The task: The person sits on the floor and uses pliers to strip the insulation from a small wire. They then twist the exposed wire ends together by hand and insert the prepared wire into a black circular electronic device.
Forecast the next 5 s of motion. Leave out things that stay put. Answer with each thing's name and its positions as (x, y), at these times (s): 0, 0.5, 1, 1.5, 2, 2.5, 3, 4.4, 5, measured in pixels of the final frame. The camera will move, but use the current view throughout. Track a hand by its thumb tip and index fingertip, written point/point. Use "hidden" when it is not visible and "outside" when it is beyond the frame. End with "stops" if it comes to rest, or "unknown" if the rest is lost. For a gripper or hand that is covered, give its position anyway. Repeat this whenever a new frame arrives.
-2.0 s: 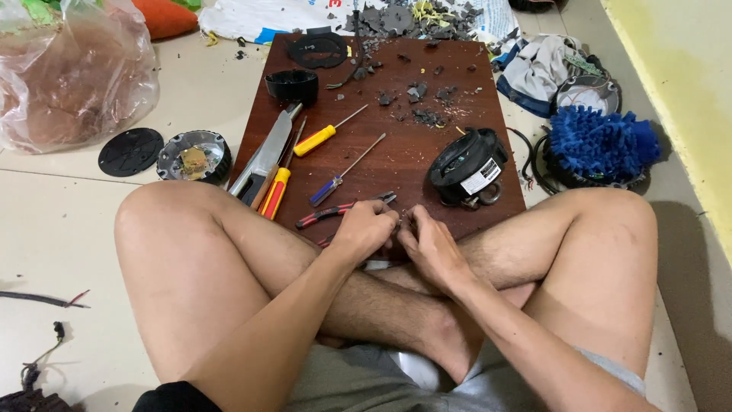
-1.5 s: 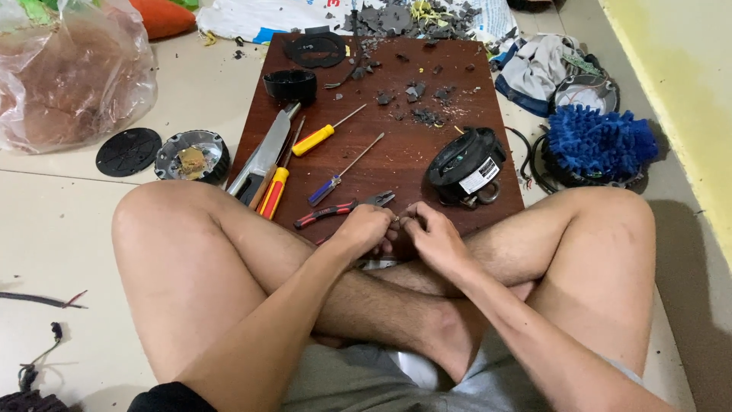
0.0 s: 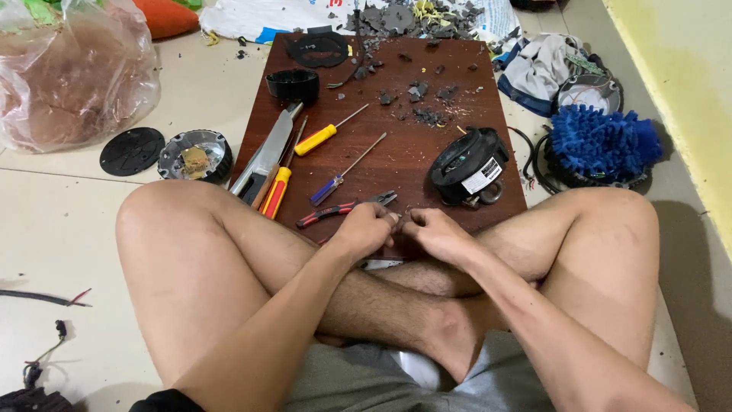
small copper wire coil: (400, 221) (404, 218) (408, 215) (411, 214) (400, 217) (407, 216) (400, 214) (403, 213) (408, 206)
left hand: (398, 221)/(398, 227) (392, 216)/(394, 222) (395, 226)/(392, 236) (390, 214)/(388, 215) (395, 213)/(399, 230) (398, 221)/(399, 216) (381, 209)/(384, 209) (393, 215)/(397, 210) (389, 214)/(387, 208)
right hand: (404, 225)/(403, 232) (409, 229)/(408, 228) (416, 213)/(413, 211) (422, 189)/(417, 217) (398, 220)/(399, 229) (403, 218)/(404, 229) (407, 217)/(404, 225) (412, 212)/(408, 222) (415, 210)/(407, 217)

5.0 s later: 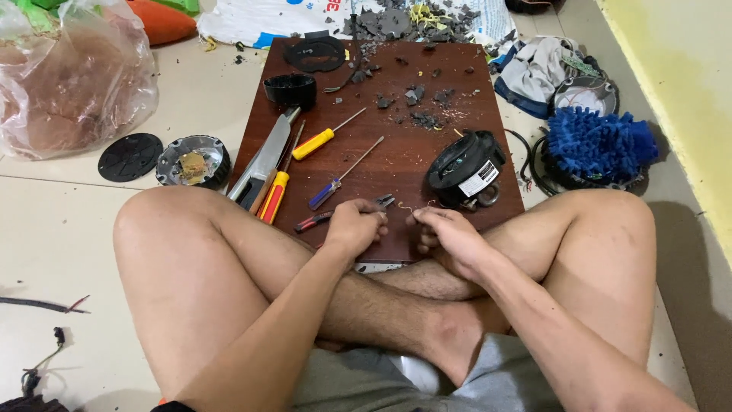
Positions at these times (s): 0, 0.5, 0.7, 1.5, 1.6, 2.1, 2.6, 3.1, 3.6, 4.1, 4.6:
small copper wire coil: hidden hidden hidden hidden (367, 223) (379, 222) (391, 222) (403, 222) (400, 221) stops
left hand: (387, 218)/(386, 212) (379, 211)/(386, 215) (389, 217)/(390, 212) (339, 188)/(351, 189) (310, 185)/(318, 181) (137, 141)/(180, 154) (367, 203)/(367, 193) (402, 230)/(401, 220) (397, 223)/(395, 220) (395, 222)/(394, 221) (390, 223)/(393, 227)
right hand: (413, 214)/(405, 220) (420, 213)/(409, 217) (407, 202)/(408, 206) (360, 187)/(363, 151) (388, 175)/(389, 167) (361, 225)/(368, 220) (390, 217)/(392, 208) (404, 223)/(407, 210) (401, 221)/(400, 212) (397, 223)/(396, 217) (397, 224)/(395, 220)

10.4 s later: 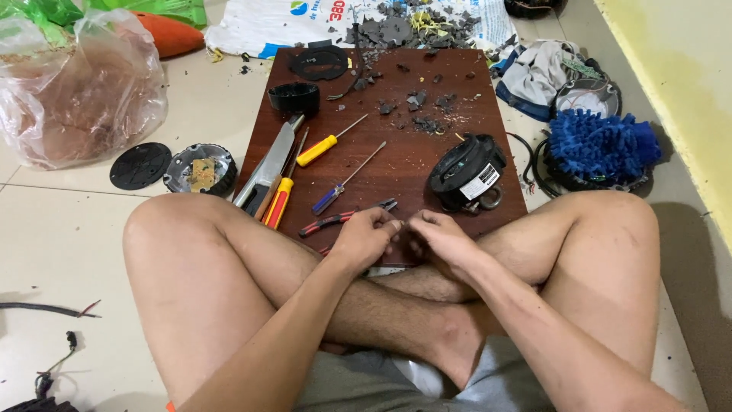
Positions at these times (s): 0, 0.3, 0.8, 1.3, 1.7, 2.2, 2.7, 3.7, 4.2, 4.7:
left hand: (398, 228)/(400, 227) (396, 230)/(393, 229) (402, 233)/(400, 240) (393, 227)/(393, 228) (390, 222)/(392, 222) (403, 236)/(402, 247) (388, 213)/(395, 220) (391, 223)/(394, 224) (393, 218)/(396, 220) (388, 215)/(391, 218)
right hand: (409, 227)/(407, 230) (411, 225)/(412, 223) (410, 225)/(409, 219) (406, 222)/(405, 219) (400, 231)/(397, 233) (416, 219)/(410, 222) (405, 230)/(401, 232) (418, 226)/(414, 228) (418, 220)/(415, 229) (419, 219)/(428, 224)

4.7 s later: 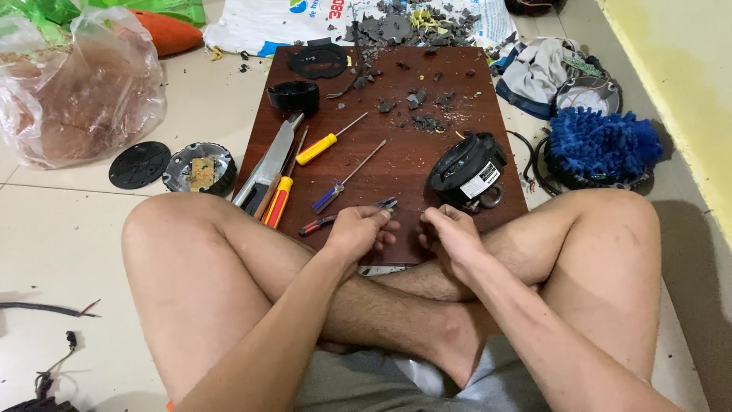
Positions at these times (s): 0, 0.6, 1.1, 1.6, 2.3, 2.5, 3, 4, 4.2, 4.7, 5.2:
small copper wire coil: (404, 212) (405, 222) (403, 226) (404, 218) (399, 212) (405, 215) (400, 224) (415, 208) (423, 207) (416, 224) (365, 208)
left hand: (389, 213)/(391, 216) (397, 223)/(400, 230) (401, 232)/(401, 232) (395, 217)/(397, 221) (385, 212)/(390, 218) (391, 219)/(395, 219) (397, 224)/(399, 231) (379, 218)/(381, 219) (378, 220)/(385, 219) (383, 221)/(384, 218) (376, 204)/(391, 206)
right hand: (419, 217)/(428, 222) (421, 229)/(406, 219) (409, 227)/(402, 221) (416, 222)/(410, 224) (425, 220)/(423, 214) (424, 209)/(421, 218) (407, 223)/(404, 229) (426, 207)/(421, 214) (431, 205)/(429, 211) (426, 215)/(423, 217) (366, 205)/(374, 211)

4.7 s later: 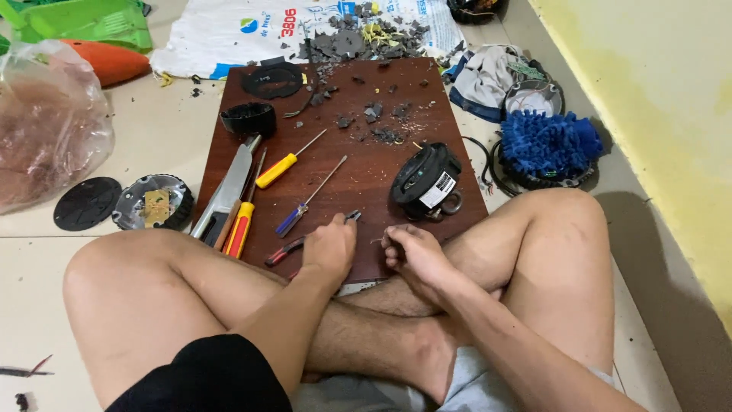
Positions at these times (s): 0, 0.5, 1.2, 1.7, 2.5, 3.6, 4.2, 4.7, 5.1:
small copper wire coil: (379, 239) (324, 229) hidden hidden hidden hidden hidden hidden hidden
black round device with white label: (426, 181) (426, 181) (426, 181) (421, 175) (425, 195) (416, 209) (421, 209) (429, 206) (429, 207)
blue-handled screwdriver: (307, 203) (307, 203) (307, 203) (307, 203) (295, 196) (351, 254) (358, 258) (380, 261) (383, 242)
red and black pliers: (305, 241) (305, 241) (305, 241) (305, 241) (288, 212) (271, 234) stops
red and yellow screwdriver: (244, 215) (244, 215) (244, 215) (244, 215) (238, 210) (227, 220) stops
left hand: (346, 238)/(348, 236) (337, 223)/(352, 223) (91, 178)/(137, 189) (304, 214)/(291, 213) (280, 228)/(267, 223) (339, 256)/(344, 251) (344, 273)/(352, 254) (360, 273)/(376, 259) (366, 251)/(383, 241)
right hand: (387, 229)/(384, 232) (322, 229)/(331, 233) (372, 211)/(374, 211) (419, 169)/(463, 172) (433, 185)/(437, 162) (408, 173)/(422, 170) (393, 175)/(429, 169) (422, 182)/(443, 174) (421, 182)/(435, 167)

